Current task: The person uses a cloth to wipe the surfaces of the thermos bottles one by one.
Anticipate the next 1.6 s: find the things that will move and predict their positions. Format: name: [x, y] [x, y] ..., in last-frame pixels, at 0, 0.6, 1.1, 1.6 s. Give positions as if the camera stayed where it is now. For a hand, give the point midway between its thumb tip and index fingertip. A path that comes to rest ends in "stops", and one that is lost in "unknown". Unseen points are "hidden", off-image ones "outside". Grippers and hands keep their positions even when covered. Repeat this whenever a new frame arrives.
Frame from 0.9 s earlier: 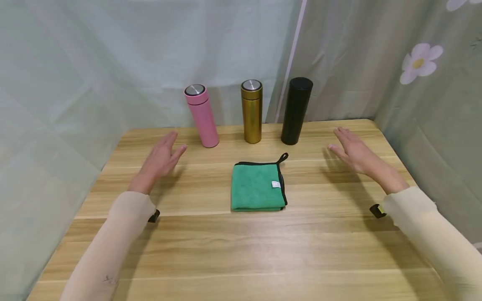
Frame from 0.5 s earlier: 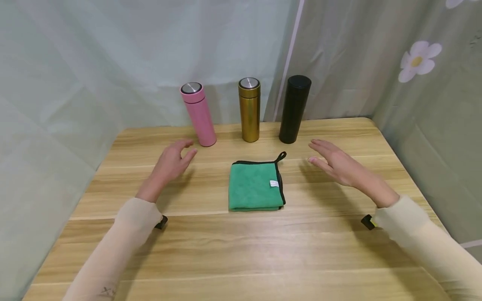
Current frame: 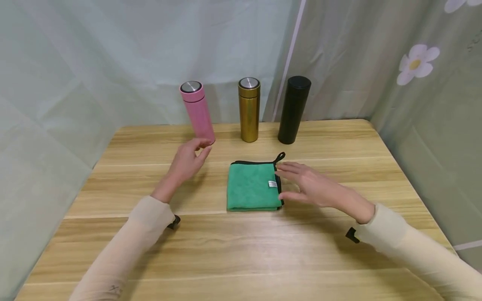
left hand: [202, 144] [185, 115] [187, 102] [187, 100]
right hand: [269, 185] [254, 202] [251, 201] [251, 198]

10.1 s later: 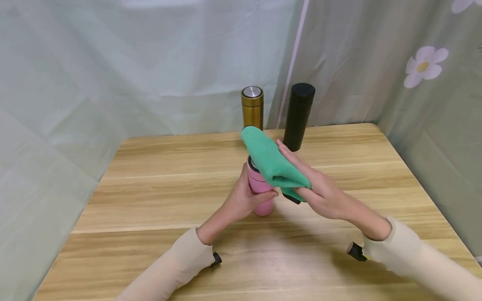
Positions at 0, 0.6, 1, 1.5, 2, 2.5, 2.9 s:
pink thermos bottle: hidden hidden hidden hidden [261, 206] [259, 189] hidden
green cloth with black trim: hidden [274, 178] [265, 187] [254, 177] [248, 169] [244, 164] hidden

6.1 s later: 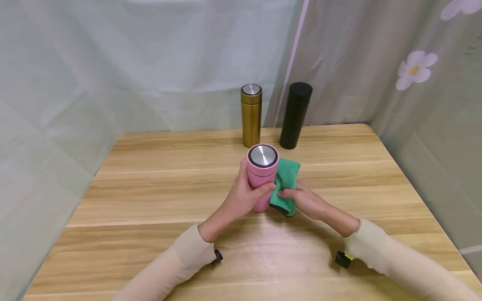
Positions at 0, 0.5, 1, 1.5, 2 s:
green cloth with black trim: [285, 186] [294, 179] [277, 183] [272, 193] hidden
right hand: [268, 191] [275, 183] [267, 191] [264, 203] unknown

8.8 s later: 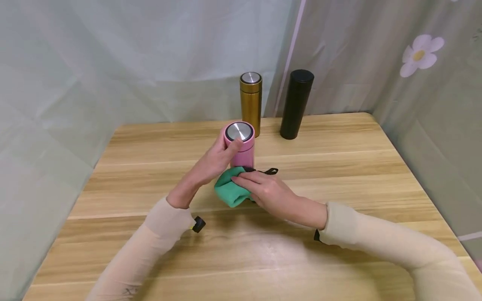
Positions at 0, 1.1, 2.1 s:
pink thermos bottle: [242, 156] [242, 157] [234, 145]
green cloth with black trim: [235, 186] [279, 185] [291, 166]
left hand: [233, 131] [238, 137] [217, 126]
right hand: [232, 185] [277, 183] [287, 156]

